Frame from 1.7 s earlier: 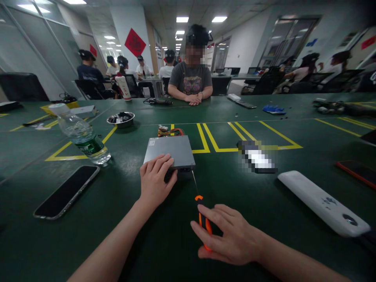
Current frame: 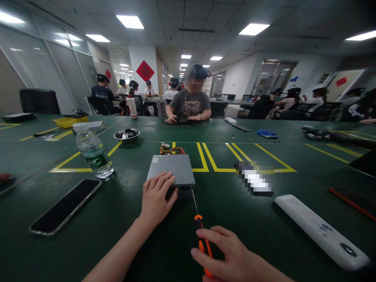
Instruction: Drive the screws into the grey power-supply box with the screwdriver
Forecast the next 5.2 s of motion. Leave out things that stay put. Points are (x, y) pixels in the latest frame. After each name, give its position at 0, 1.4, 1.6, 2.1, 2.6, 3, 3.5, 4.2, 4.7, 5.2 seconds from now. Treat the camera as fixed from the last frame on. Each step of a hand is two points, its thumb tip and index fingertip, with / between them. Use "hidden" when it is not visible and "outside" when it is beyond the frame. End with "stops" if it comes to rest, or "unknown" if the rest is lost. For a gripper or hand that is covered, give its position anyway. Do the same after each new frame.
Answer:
orange and black screwdriver: (200, 227) (199, 228) (201, 226) (201, 224) (204, 224) (203, 226) (201, 227) (205, 225) (191, 227) (191, 224)
right hand: (209, 280)/(198, 253) (208, 261)/(198, 250) (204, 250)/(203, 253) (204, 250)/(198, 245) (204, 249)/(199, 245) (206, 246)/(202, 244) (207, 241)/(198, 238) (207, 235)/(207, 241) (189, 237)/(191, 240) (189, 234)/(189, 236)

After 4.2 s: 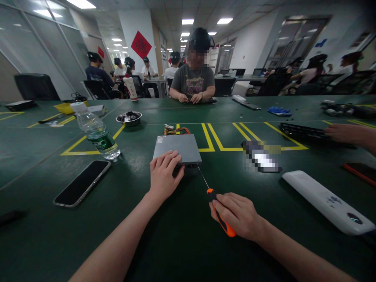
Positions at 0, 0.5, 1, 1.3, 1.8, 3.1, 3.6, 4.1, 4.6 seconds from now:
orange and black screwdriver: (213, 198) (199, 200) (199, 198) (199, 197) (194, 199) (192, 201) (192, 200) (193, 200) (196, 200)
right hand: (215, 207)/(215, 211) (198, 208)/(199, 211) (198, 206)/(198, 207) (198, 203)/(199, 205) (197, 234)/(192, 207) (196, 243)/(192, 222) (193, 236)/(194, 227) (193, 235)/(195, 229) (197, 236)/(200, 226)

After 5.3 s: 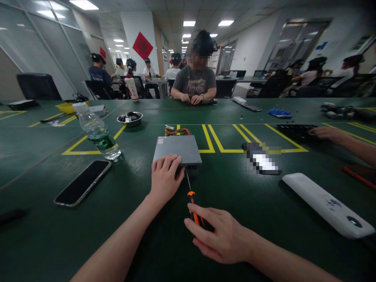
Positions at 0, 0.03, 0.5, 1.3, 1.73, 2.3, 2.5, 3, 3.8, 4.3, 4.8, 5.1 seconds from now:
orange and black screwdriver: (193, 202) (193, 202) (193, 202) (192, 201) (194, 201) (197, 200) (197, 201) (196, 201) (220, 204) (223, 200) (221, 197) (221, 197)
right hand: (198, 241)/(190, 224) (198, 240)/(188, 225) (193, 245)/(190, 225) (194, 240)/(193, 225) (197, 238)/(193, 222) (201, 223)/(191, 216) (197, 220)/(193, 216) (196, 215)/(195, 212) (219, 217)/(219, 212) (225, 213)/(225, 211) (223, 208)/(223, 207) (224, 208)/(223, 206)

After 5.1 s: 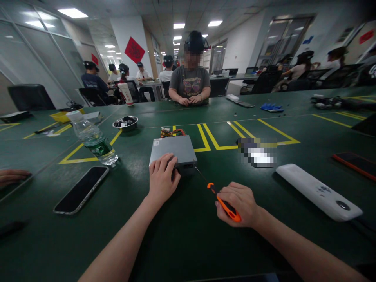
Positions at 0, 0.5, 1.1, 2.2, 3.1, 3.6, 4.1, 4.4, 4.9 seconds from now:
orange and black screwdriver: (215, 193) (206, 197) (208, 195) (205, 198) (210, 195) stops
right hand: (218, 202)/(217, 200) (205, 220)/(203, 213) (218, 229)/(207, 212) (210, 227)/(203, 217) (212, 210)/(209, 208) (214, 214)/(205, 205) (211, 218)/(205, 207) (210, 214)/(208, 209) (211, 216)/(207, 212)

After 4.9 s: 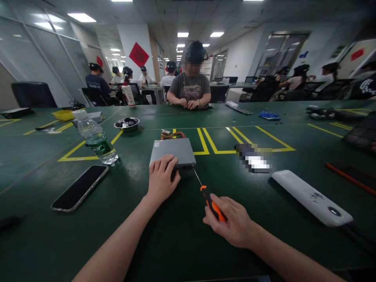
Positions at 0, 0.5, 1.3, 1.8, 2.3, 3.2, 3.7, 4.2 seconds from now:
right hand: (208, 216)/(204, 212) (207, 217)/(204, 212) (207, 224)/(202, 211) (206, 224)/(201, 212) (204, 224)/(205, 211) (204, 219)/(202, 212) stops

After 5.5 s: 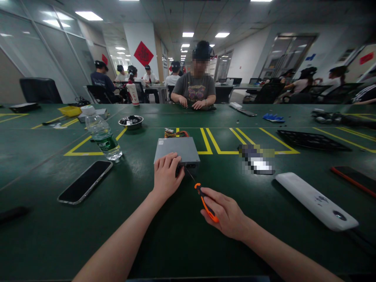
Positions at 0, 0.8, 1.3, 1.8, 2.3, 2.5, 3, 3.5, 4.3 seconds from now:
orange and black screwdriver: (201, 193) (192, 196) (195, 195) (194, 197) (190, 198) (192, 198) (190, 197) (191, 198) (194, 197)
right hand: (205, 211)/(202, 201) (195, 231)/(192, 216) (205, 215)/(194, 208) (195, 204)/(194, 196) (190, 194)/(188, 198) (187, 194)/(192, 201) (187, 194)/(190, 199) (189, 193)/(190, 198) (196, 195)/(190, 197)

